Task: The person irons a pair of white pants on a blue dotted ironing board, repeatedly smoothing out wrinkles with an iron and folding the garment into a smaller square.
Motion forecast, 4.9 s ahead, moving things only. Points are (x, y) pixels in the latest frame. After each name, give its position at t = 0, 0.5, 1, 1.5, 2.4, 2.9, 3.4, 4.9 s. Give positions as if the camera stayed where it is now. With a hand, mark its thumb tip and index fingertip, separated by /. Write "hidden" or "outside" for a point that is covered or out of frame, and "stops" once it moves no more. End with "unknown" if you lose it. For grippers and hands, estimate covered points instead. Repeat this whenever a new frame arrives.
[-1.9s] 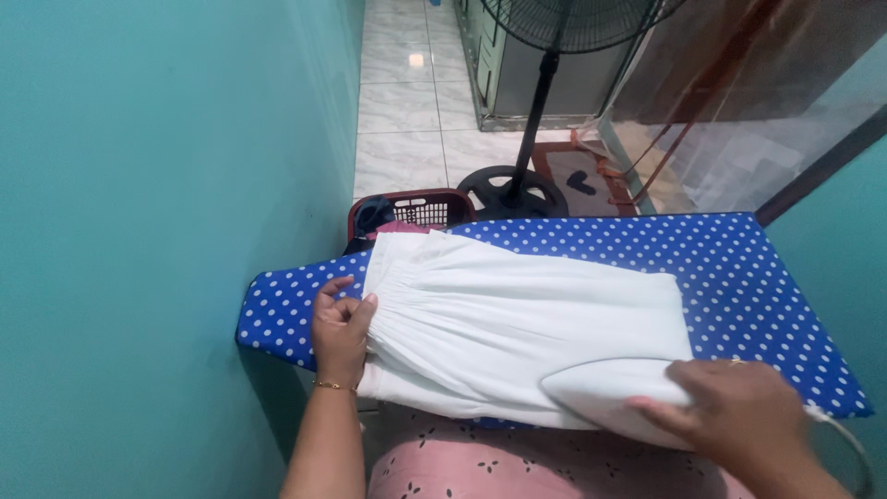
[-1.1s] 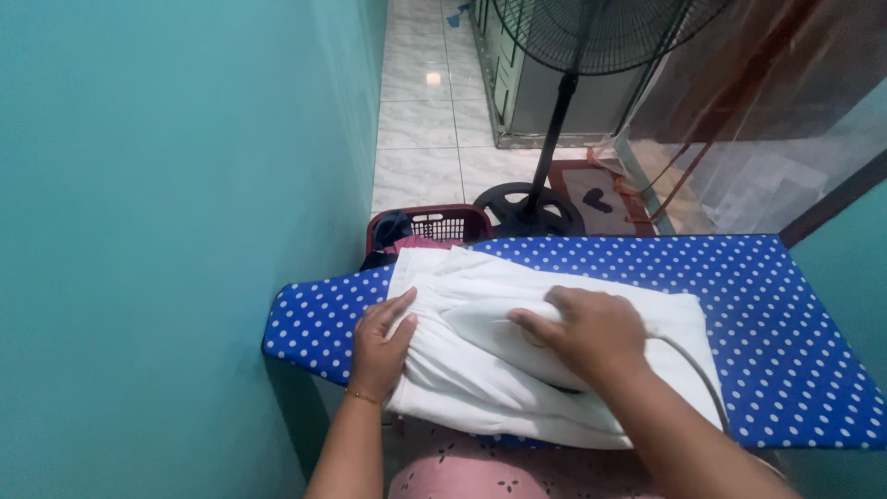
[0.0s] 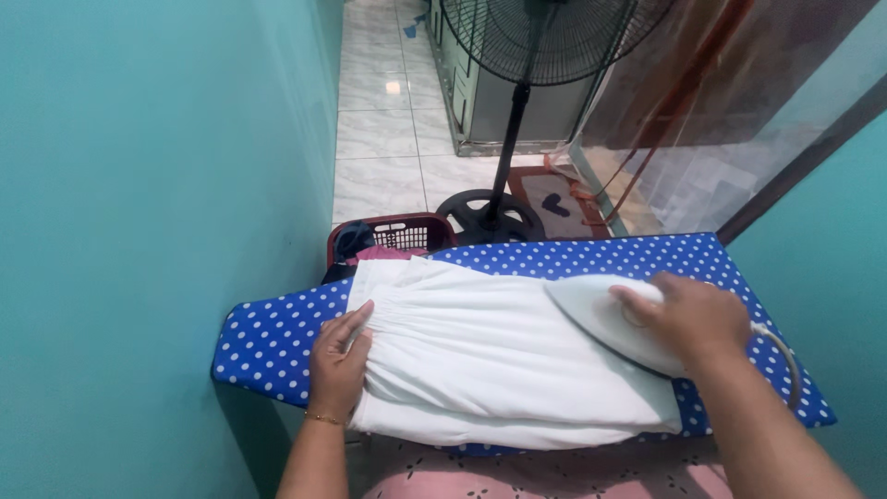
white clothes iron: (638, 322) (509, 296) (591, 310) (680, 400) (583, 407) (676, 357) (692, 305) (719, 311)
white pants: (510, 356) (506, 358) (508, 356) (504, 359) (504, 356) (511, 361) (507, 360) (527, 361)
left hand: (368, 334)/(370, 306) (373, 331)/(373, 304) (369, 334)/(370, 308) (367, 338)/(367, 312) (367, 333)/(368, 308) (367, 331)/(366, 308) (362, 330)/(363, 306) (461, 327)/(476, 300)
right hand: (612, 294)/(654, 287) (483, 277)/(525, 273) (569, 284)/(606, 273) (674, 372)/(705, 358) (566, 406)/(604, 387) (659, 323)/(699, 321) (687, 267)/(723, 277) (602, 323)/(603, 258)

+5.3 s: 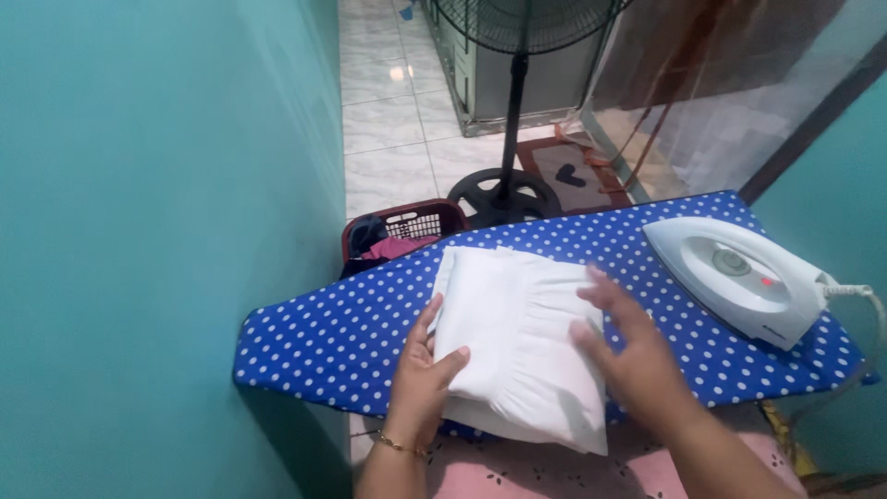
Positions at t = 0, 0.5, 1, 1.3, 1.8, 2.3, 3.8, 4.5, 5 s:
white clothes iron: (737, 276) (737, 276) (739, 302) (671, 294) (509, 269) (663, 324) (655, 280) (720, 284) (719, 283)
white pants: (520, 344) (513, 339) (523, 347) (521, 343) (510, 346) (518, 347) (506, 346) (515, 348) (580, 220)
left hand: (468, 349)/(445, 298) (432, 351)/(429, 312) (439, 348)/(435, 351) (439, 350)/(443, 364) (433, 354)/(433, 362) (435, 352)/(433, 361) (423, 350)/(412, 340) (478, 305)/(472, 320) (543, 288)/(542, 241)
right hand: (569, 327)/(579, 285) (533, 401)/(532, 320) (717, 271)/(765, 265) (673, 261)/(703, 259) (481, 250)/(518, 227) (645, 291)/(683, 282) (627, 248)/(661, 238) (695, 253)/(730, 252) (695, 251)/(729, 253)

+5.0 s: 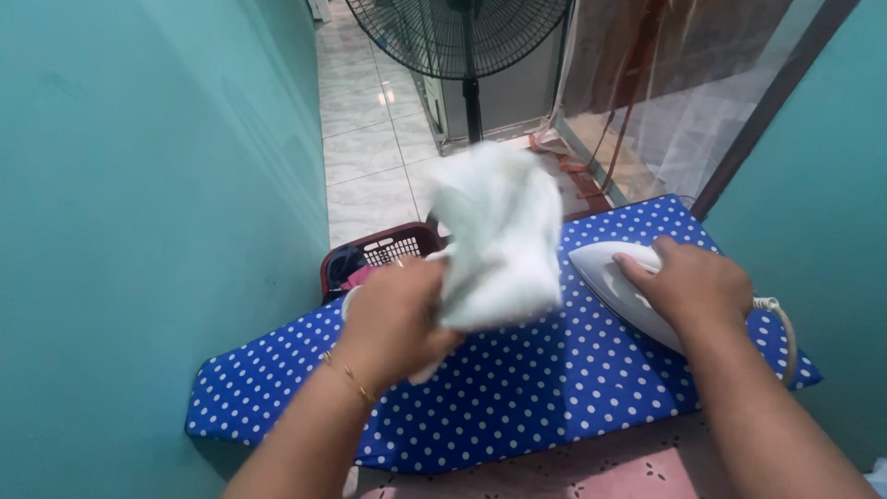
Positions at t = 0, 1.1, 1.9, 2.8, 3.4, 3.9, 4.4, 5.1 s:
white clothes iron: (642, 291) (468, 295) (422, 382) (513, 420) (607, 316) (485, 434) (508, 484) (629, 495)
white pants: (485, 249) (472, 374) (459, 380) (473, 373) (483, 366) (504, 349) (499, 343) (498, 357)
left hand: (456, 321)/(453, 274) (445, 418)/(465, 393) (450, 414)/(376, 392) (452, 420)/(359, 386) (441, 417)/(369, 364) (409, 362)/(391, 337) (403, 363)/(389, 340) (411, 358)/(380, 348)
right hand: (620, 261)/(659, 257) (447, 260)/(486, 243) (414, 334)/(461, 324) (514, 383)/(553, 363) (596, 282)/(636, 274) (510, 446)/(514, 395) outside/(508, 466) (657, 493)/(653, 428)

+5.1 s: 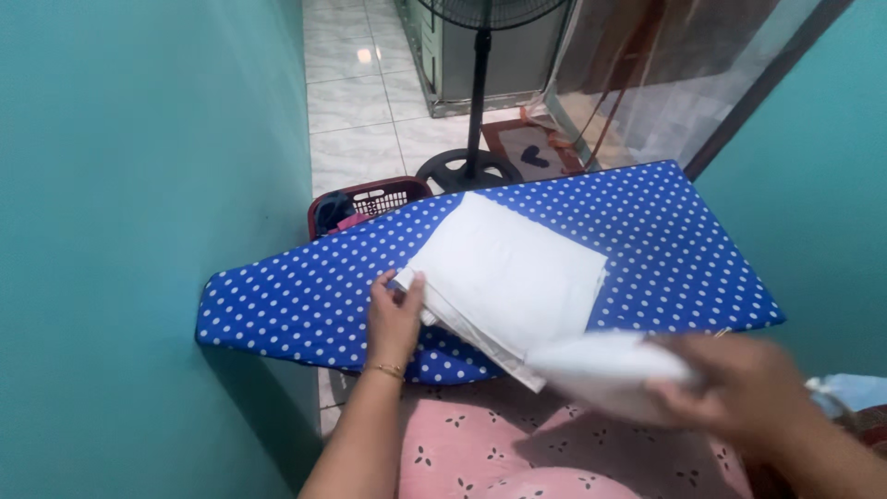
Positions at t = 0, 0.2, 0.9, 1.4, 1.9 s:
white clothes iron: (631, 374) (660, 277) (651, 236) stops
white pants: (504, 286) (497, 292) (516, 276) (502, 309) (479, 325)
left hand: (425, 279)/(392, 271) (458, 299)/(393, 277) (467, 304)/(418, 277) (409, 337)/(440, 318) (402, 329)/(446, 322)
right hand: (645, 386)/(645, 337) (662, 257)/(679, 246) (490, 339)/(487, 276) (511, 244)/(502, 203) (601, 308)/(602, 338)

